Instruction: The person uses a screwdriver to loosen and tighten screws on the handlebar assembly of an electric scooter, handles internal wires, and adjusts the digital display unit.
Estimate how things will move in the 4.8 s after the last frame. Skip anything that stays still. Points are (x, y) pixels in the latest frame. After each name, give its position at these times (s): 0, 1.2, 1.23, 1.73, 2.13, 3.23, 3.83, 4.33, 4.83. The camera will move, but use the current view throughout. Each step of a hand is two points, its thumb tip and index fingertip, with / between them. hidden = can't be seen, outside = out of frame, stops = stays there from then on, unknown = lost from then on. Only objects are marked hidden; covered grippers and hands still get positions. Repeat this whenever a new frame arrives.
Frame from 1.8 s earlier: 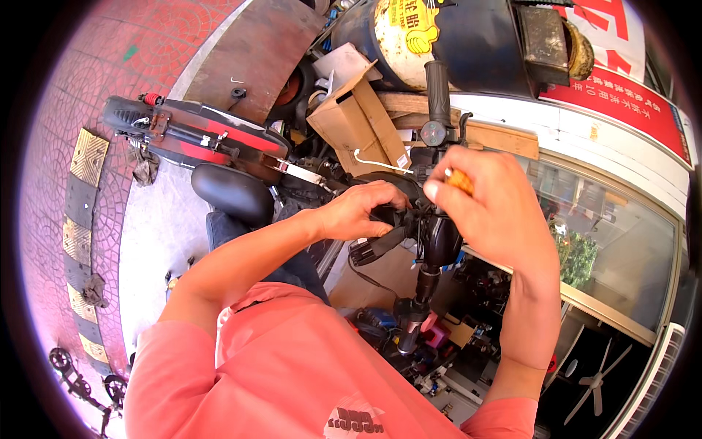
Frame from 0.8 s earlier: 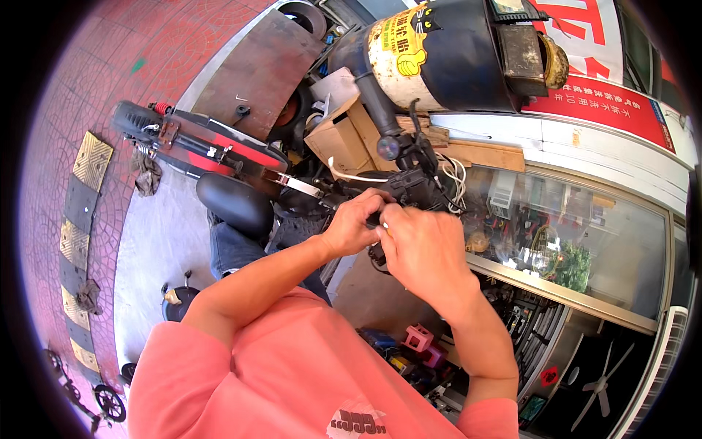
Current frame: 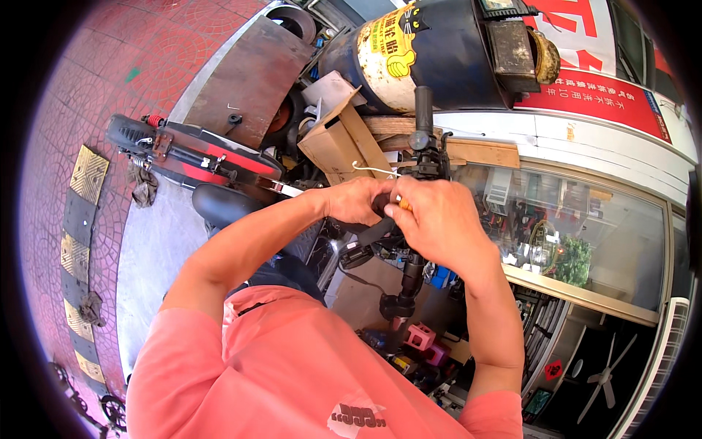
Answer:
orange-handled T screwdriver: (403, 203) (425, 244) (425, 244) (463, 240) (448, 238) (431, 235) (424, 233) (426, 237) (421, 244)
electric scooter with black handlebar: (422, 203) (418, 216) (418, 216) (423, 234) (417, 232) (389, 224) (383, 233) (397, 234) (401, 236)
tangled white cable: (376, 170) (376, 170) (376, 170) (376, 170) (376, 170) (376, 170) (376, 170) (424, 195) (432, 193)
small black digital display unit: (356, 255) (362, 256) (362, 256) (370, 249) stops
left hand: (383, 224)/(401, 208) (377, 221)/(388, 216) (379, 220)/(390, 216) (392, 211)/(393, 206) (393, 212)/(390, 214) (371, 193)/(369, 202) (362, 183)/(352, 179) (375, 189)/(368, 184) (389, 208)/(381, 206)
right hand: (398, 206)/(408, 200) (408, 247)/(417, 240) (408, 247)/(417, 240) (448, 251)/(456, 244) (420, 253)/(438, 241) (415, 257)/(435, 241) (421, 258)/(433, 244) (423, 256)/(435, 242) (419, 260)/(432, 246)

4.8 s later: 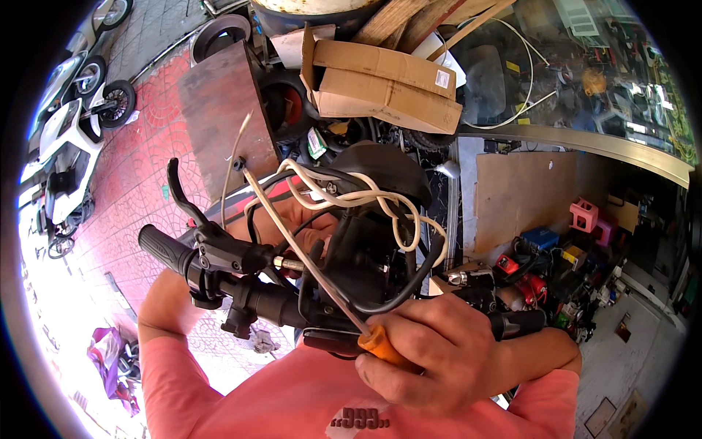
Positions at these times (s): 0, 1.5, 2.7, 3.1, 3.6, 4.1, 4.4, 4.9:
orange-handled T screwdriver: (369, 334) (360, 323) (561, 259) (565, 278) (522, 261) (427, 174) (331, 200) (331, 303)
electric scooter with black handlebar: (335, 324) (326, 319) (293, 249) (317, 254) (290, 276) (266, 329) (272, 342) (249, 313)
tangled white cable: (367, 203) (402, 217) (273, 234) (273, 234) (303, 210) (308, 217) (305, 248) (298, 228)
left hand: (331, 254)/(343, 229) (307, 207)/(314, 210) (128, 125)/(136, 79) (115, 170)/(144, 119) (300, 318)/(295, 282) (262, 341)/(259, 283) (278, 339)/(269, 289) (270, 279)/(269, 263)
right hand: (376, 355)/(363, 359) (387, 355)/(376, 358) (595, 256)/(593, 277) (602, 281)/(597, 289) (557, 252)/(542, 254) (401, 242)/(380, 222) (365, 260)/(317, 251) (368, 346)/(283, 320)

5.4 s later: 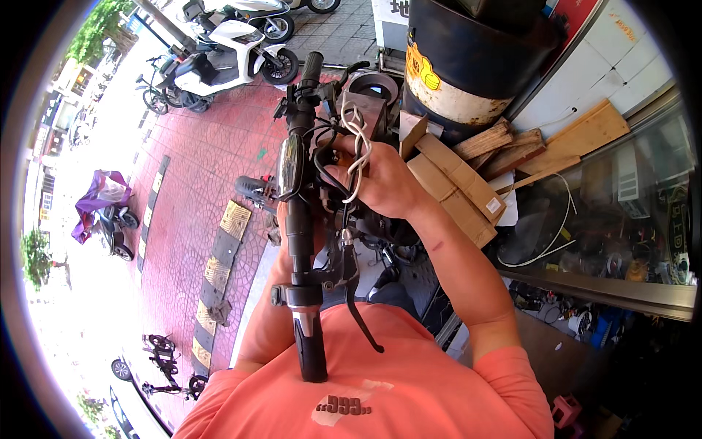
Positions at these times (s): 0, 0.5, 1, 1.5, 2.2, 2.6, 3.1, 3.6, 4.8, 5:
orange-handled T screwdriver: (342, 159) (337, 159) (337, 164) hidden hidden (375, 147) (399, 254) (402, 289) (333, 212) (347, 228)
electric scooter with black handlebar: (296, 170) (296, 171) (297, 174) (293, 172) (271, 168) (287, 166) (296, 165) (324, 157) (343, 176) (342, 187)
tangled white cable: (356, 143) (350, 141) (361, 147) (357, 141) (342, 137) (358, 146) (376, 146) stops
left hand: (307, 191)/(316, 183) (323, 193)/(323, 188) (326, 195)/(320, 193) (330, 200)/(320, 196) (262, 195)/(274, 189) (285, 198)/(296, 193) (295, 187)/(305, 183) (320, 189)/(335, 181) (349, 205)/(358, 178) (336, 191)/(356, 175)
right hand: (325, 177)/(319, 158) (313, 169)/(320, 153) (324, 178)/(325, 155) (318, 174)/(320, 156) (310, 187)/(327, 161) (346, 168)/(350, 149) (380, 260)/(384, 241) (354, 309)/(377, 291) (321, 238)/(315, 194) (330, 245)/(330, 209)

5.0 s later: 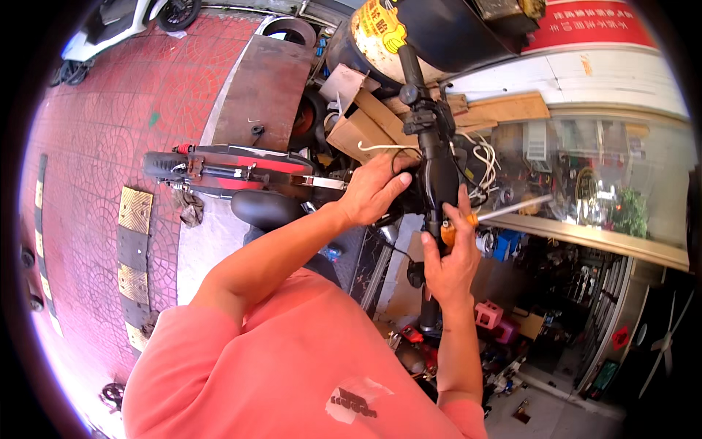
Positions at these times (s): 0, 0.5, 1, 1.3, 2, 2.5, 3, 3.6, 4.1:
orange-handled T screwdriver: (469, 222) (463, 209) (465, 206) (506, 228) (440, 210) (463, 232) (434, 278) (424, 273) (418, 251)
electric scooter with black handlebar: (439, 181) (439, 179) (441, 184) (427, 187) (413, 179) (425, 173) stops
left hand: (408, 178)/(411, 159) (406, 176)/(417, 161) (422, 170)/(426, 171) (419, 169)/(428, 163) (396, 142)/(399, 152) (435, 126)/(427, 118) (526, 102)/(506, 94) (519, 133)/(492, 90) (526, 109)/(481, 63)
right hand: (429, 234)/(447, 206) (425, 210)/(460, 190) (426, 207)/(463, 187) (465, 229)/(490, 220) (429, 244)/(435, 212) (451, 238)/(449, 234) (434, 271)/(428, 266) (420, 275)/(414, 271) (411, 253)/(408, 253)

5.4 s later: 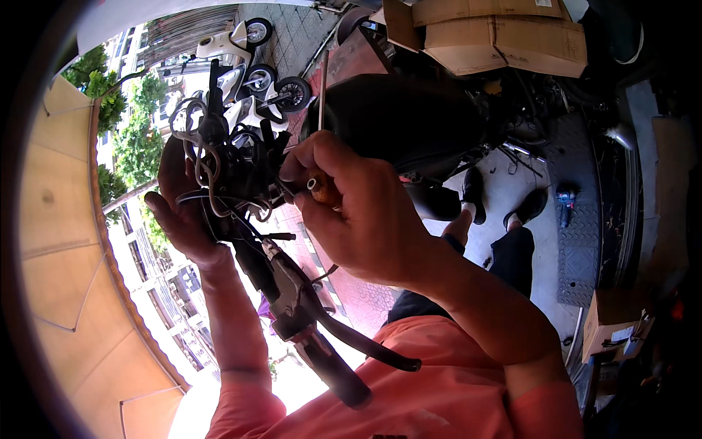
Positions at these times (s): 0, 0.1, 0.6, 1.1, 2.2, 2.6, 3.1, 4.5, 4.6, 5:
orange-handled T screwdriver: (320, 165) (315, 165) (316, 170) (321, 163) (384, 349) (392, 365) (412, 368) (167, 372) (159, 343) hidden
electric scooter with black handlebar: (225, 209) (222, 208) (227, 198) (228, 201) (313, 189) (350, 215) (334, 196) (215, 216) stops
tangled white cable: (200, 148) (200, 148) (200, 148) (200, 148) (200, 148) (200, 148) (200, 148) (292, 57) (212, 126) (212, 126)
left hand: (129, 210)/(159, 147) (107, 226)/(124, 161) (120, 211)/(154, 151) (114, 200)/(134, 139) (278, 115)/(318, 103) (305, 129)/(306, 129) (305, 206)/(290, 143) (292, 192)/(300, 184) (245, 218)/(249, 207) (171, 321)/(162, 299)
right hand: (309, 201)/(299, 179) (309, 201)/(298, 179) (315, 210)/(302, 187) (316, 208)/(305, 189) (355, 339)/(365, 337) (371, 356)/(383, 361) (394, 374)/(419, 372) (200, 386)/(182, 363) (177, 371)/(161, 340) (180, 366)/(167, 340)

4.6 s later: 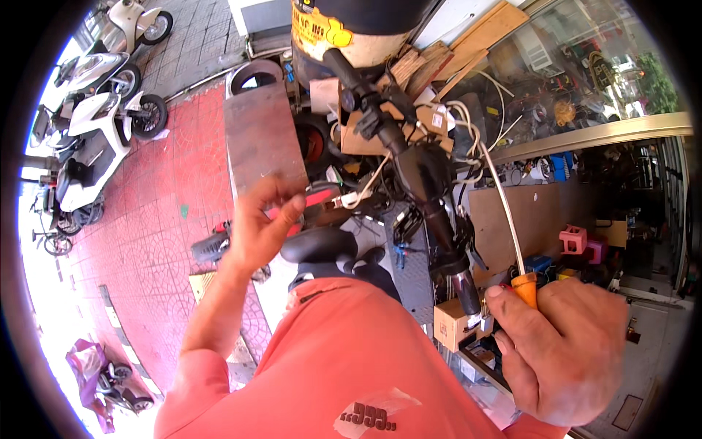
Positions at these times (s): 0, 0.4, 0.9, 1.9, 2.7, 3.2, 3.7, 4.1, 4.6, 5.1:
orange-handled T screwdriver: (523, 277) hidden hidden hidden (556, 218) (520, 170) (483, 192) (484, 201) (478, 216) (484, 208)
electric scooter with black handlebar: (422, 173) (422, 173) (422, 173) (422, 173) (422, 173) (411, 180) (406, 175) (410, 174) stops
left hand: (304, 204)/(298, 195) (452, 301)/(443, 258) (491, 288)/(484, 244) (407, 230)/(383, 151) (480, 171)/(451, 85) (428, 196)/(408, 142) (406, 201)/(412, 147) (419, 188)/(412, 149) (419, 183)/(401, 152) (412, 194)/(400, 150)
right hand: (518, 327)/(515, 284) (506, 333)/(498, 302) (430, 307)/(413, 283) (425, 270)/(418, 251) (565, 234)/(560, 211) (537, 166)/(518, 163) (500, 185)/(483, 183) (503, 200)/(484, 192) (493, 223)/(475, 207) (485, 218)/(470, 203)

